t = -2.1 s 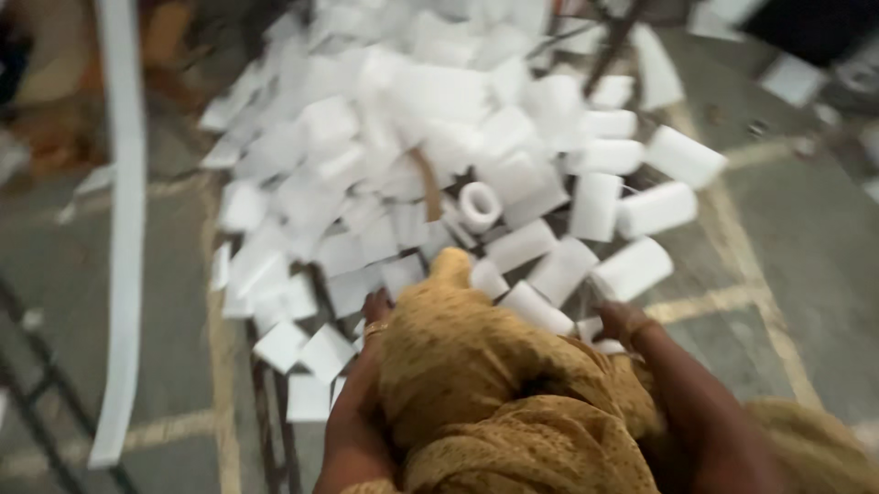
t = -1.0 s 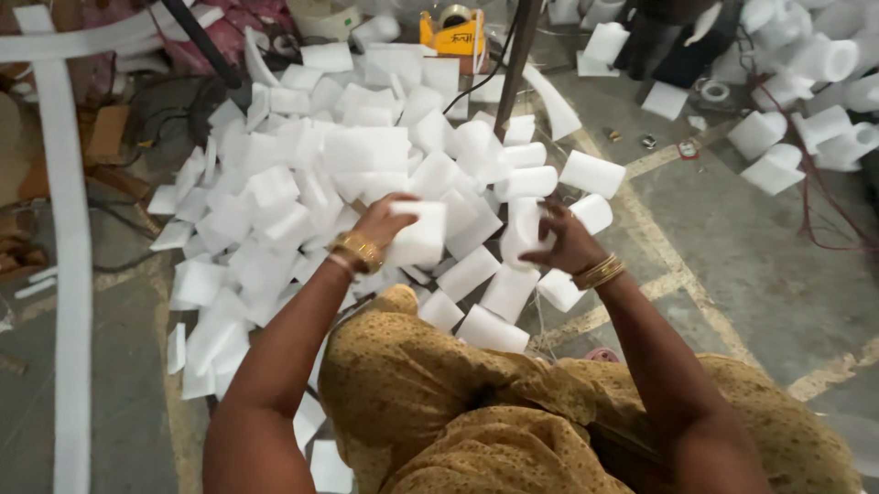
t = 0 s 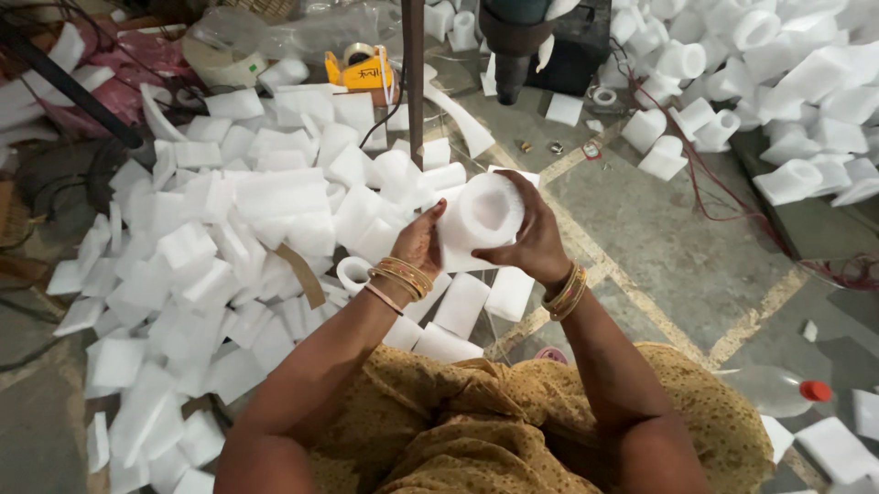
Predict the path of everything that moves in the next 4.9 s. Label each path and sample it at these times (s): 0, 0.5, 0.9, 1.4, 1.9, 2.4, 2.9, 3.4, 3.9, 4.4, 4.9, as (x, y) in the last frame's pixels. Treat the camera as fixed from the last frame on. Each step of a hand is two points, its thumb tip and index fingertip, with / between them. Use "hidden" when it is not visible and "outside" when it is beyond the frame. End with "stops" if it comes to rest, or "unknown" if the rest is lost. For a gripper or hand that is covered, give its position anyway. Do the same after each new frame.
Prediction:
white foam tube: (488, 213) (487, 196) (493, 155) (497, 140) (500, 157) (472, 213) (458, 251) (448, 264) (445, 265) (439, 252) (432, 260)
white foam square: (455, 247) (466, 232) (464, 185) (465, 175) (463, 179) (437, 195) (418, 246) (411, 255) (410, 255) (401, 240) (397, 261)
left hand: (440, 202)/(456, 202) (444, 191)/(464, 188) (437, 154)/(471, 156) (424, 142)/(464, 144) (429, 144)/(469, 147) (418, 196)/(442, 165) (419, 269)/(424, 197) (413, 282)/(415, 210) (409, 284)/(412, 210) (397, 252)/(400, 198) (391, 224)/(395, 192)
right hand: (475, 257)/(499, 171) (476, 218)/(501, 162) (482, 174)/(506, 116) (485, 159)/(511, 101) (491, 172)/(516, 123) (468, 253)/(500, 182) (465, 265)/(494, 193) (451, 280)/(489, 210) (447, 279)/(484, 212) (439, 260)/(469, 197) (455, 229)/(442, 222)

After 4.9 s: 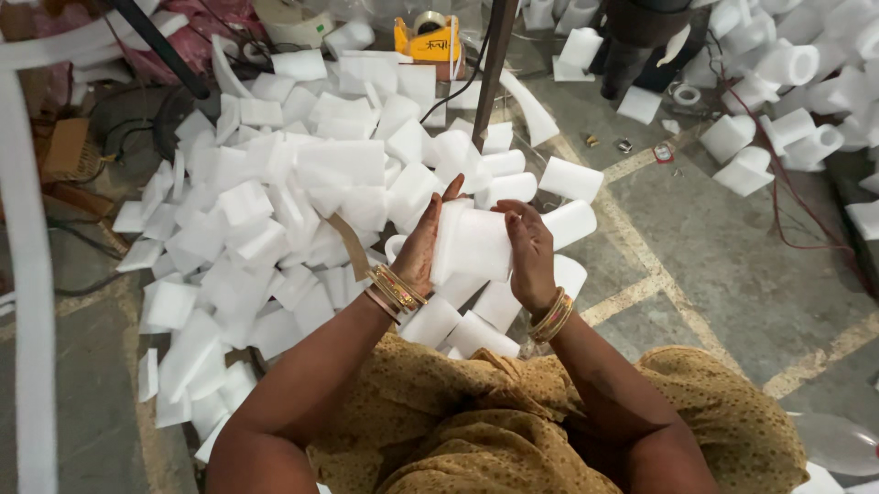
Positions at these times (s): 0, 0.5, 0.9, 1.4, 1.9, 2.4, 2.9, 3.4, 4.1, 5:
white foam square: (448, 242) (450, 244) (438, 227) (445, 214) (446, 228) hidden hidden hidden hidden hidden
white foam tube: (567, 277) (567, 277) (567, 277) (567, 277) (567, 277) (567, 277) (567, 277) (497, 224) (495, 202) (588, 240)
white foam square: hidden hidden hidden hidden hidden hidden hidden hidden (344, 179) (434, 227)
left hand: (448, 203)/(453, 171) (455, 205)/(454, 168) (442, 198)/(456, 158) (447, 205)/(458, 171) (451, 204)/(461, 181) (327, 238)/(326, 235) (362, 273)/(340, 259) (366, 208)/(345, 177) (349, 181)/(345, 184) (422, 237)/(420, 238)
right hand: (512, 216)/(498, 208) (524, 212)/(506, 200) (478, 261)/(490, 200) (474, 266)/(481, 234) (505, 245)/(493, 213) (720, 186)/(722, 183) (528, 314)/(541, 272) (555, 294)/(551, 265) (554, 289)/(553, 262) (547, 291)/(552, 273)

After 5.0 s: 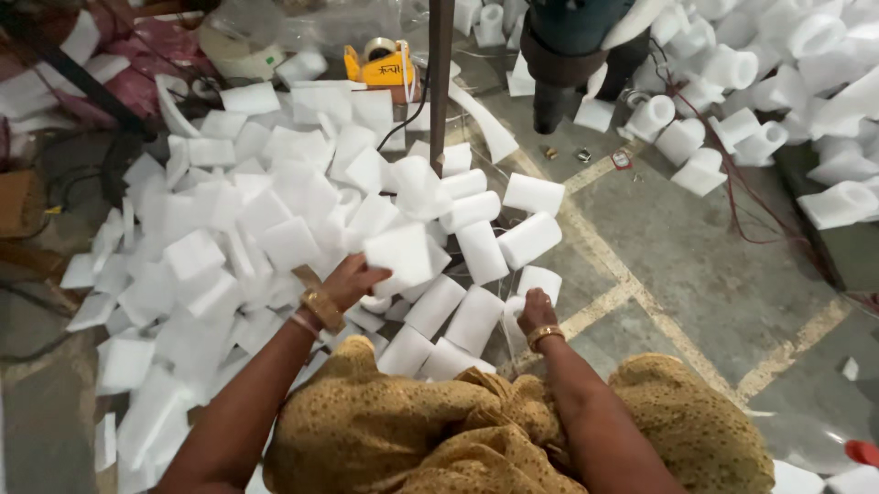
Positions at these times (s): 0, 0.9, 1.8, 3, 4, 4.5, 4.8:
white foam tube: (537, 290) (412, 401) (391, 377) (501, 148) (468, 191) (363, 332) (325, 387)
white foam square: (400, 258) (431, 251) (462, 253) (499, 167) (486, 183) (420, 245) (408, 270)
left hand: (388, 270)/(387, 269) (421, 234)/(430, 233) (431, 215)/(469, 228) (449, 136)/(526, 148) (444, 155)/(506, 160) (386, 214)/(431, 195) (380, 237)/(417, 210)
right hand: (523, 306)/(527, 288) (487, 256)/(485, 189) (476, 266)/(508, 200) (523, 165)/(547, 102) (509, 193)/(540, 137) (466, 263)/(489, 201) (465, 260)/(469, 210)

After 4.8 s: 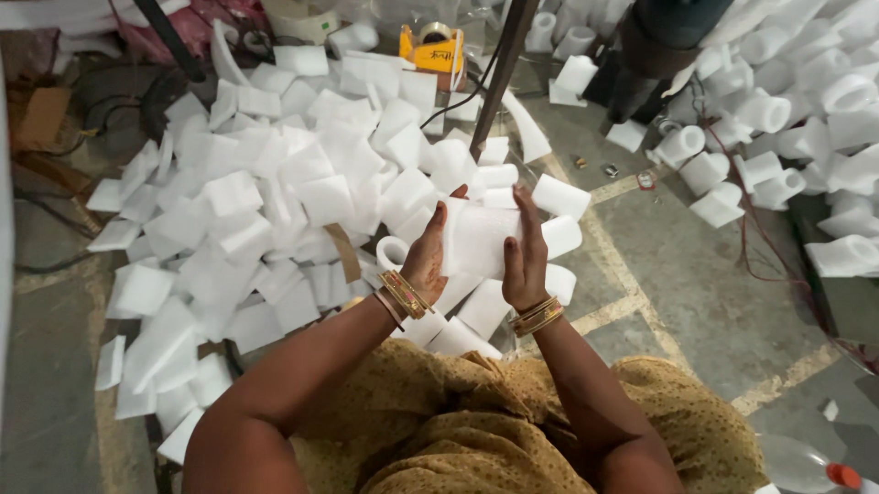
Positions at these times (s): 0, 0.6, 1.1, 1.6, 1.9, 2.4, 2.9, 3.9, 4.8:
white foam tube: (486, 242) (475, 245) (475, 260) (477, 260) (482, 263) (480, 256) (470, 245) hidden hidden
white foam square: (452, 236) (443, 242) (446, 249) (446, 249) (450, 254) (454, 237) (448, 219) hidden hidden
right hand: (510, 235)/(519, 191) (509, 229)/(515, 190) (507, 234)/(514, 190) (512, 231)/(503, 202) (519, 232)/(510, 202) (520, 237)/(519, 198) (500, 242)/(496, 218) (756, 193)/(756, 178) (524, 304)/(559, 288)

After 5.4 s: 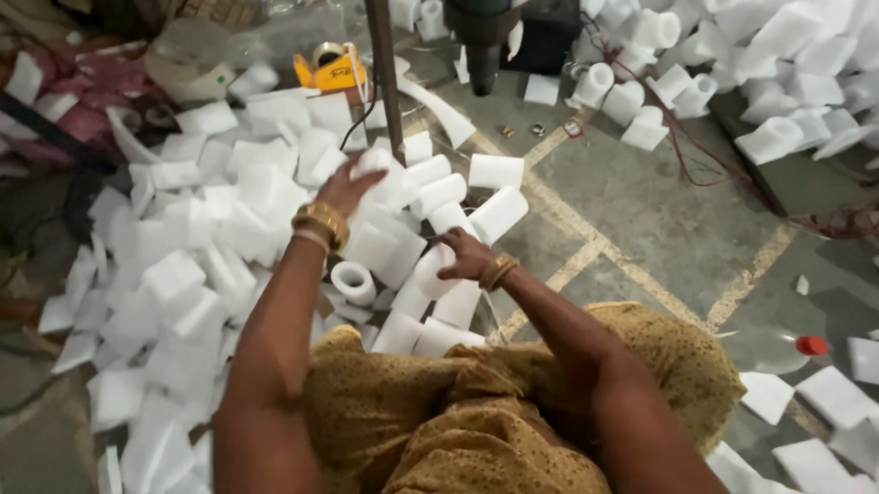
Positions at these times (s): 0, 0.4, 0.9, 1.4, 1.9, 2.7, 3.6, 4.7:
short white foam tube: (435, 270) (449, 213) (464, 205) (474, 187) (481, 181) (478, 112) (480, 93) (482, 182)
white foam square: (371, 170) (430, 224) (460, 237) (467, 234) (466, 226) (461, 166) (453, 156) (448, 206)
left hand: (381, 174)/(363, 156) (407, 203)/(430, 198) (430, 215)/(470, 199) (429, 213)/(478, 196) (428, 207)/(476, 194) (411, 149)/(470, 131) (402, 142)/(460, 121) (417, 212)/(444, 151)
right hand: (442, 276)/(436, 240) (461, 241)/(442, 181) (484, 269)/(467, 186) (479, 240)/(496, 153) (481, 221)/(498, 157) (471, 151)/(483, 97) (468, 134)/(483, 80) (508, 218)/(492, 181)

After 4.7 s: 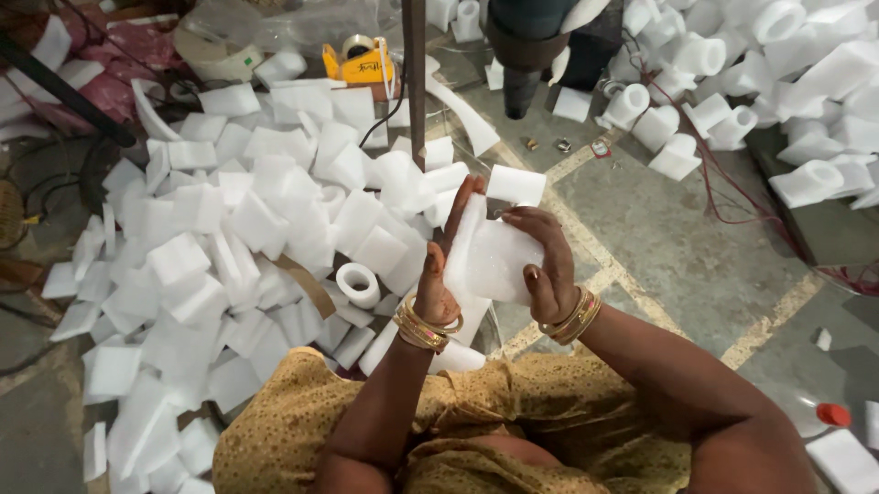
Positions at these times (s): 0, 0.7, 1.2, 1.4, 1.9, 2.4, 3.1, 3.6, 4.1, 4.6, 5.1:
short white foam tube: (504, 261) (487, 263) (476, 253) (470, 257) (607, 182) hidden hidden hidden hidden hidden hidden
white foam square: (464, 244) (452, 256) (439, 261) (435, 266) hidden hidden hidden hidden hidden hidden hidden
white foam tube: (471, 316) (471, 316) (471, 316) (471, 316) (471, 316) (471, 316) (461, 314) (472, 313) (473, 311) (494, 279) (496, 275)
white foam square: hidden hidden hidden hidden hidden hidden (232, 252) (208, 240) (334, 265) (364, 264) (345, 241)
left hand: (429, 254)/(467, 182) (426, 237)/(451, 175) (411, 214)/(448, 188) (412, 211)/(451, 201) (265, 167)/(266, 173) (247, 273)/(234, 273) (248, 273)/(228, 269) (215, 257)/(198, 257) (319, 251)/(301, 238) (344, 265)/(329, 249) (328, 241)/(315, 227)
right hand: (528, 266)/(516, 220) (517, 245)/(506, 201) (496, 235)/(483, 196) (487, 247)/(472, 211) (615, 241)/(612, 219) (572, 244)/(578, 222) (469, 323)/(487, 291) (472, 317)/(502, 295) (472, 309)/(502, 292) (485, 299)/(505, 282) (494, 289)/(502, 275)

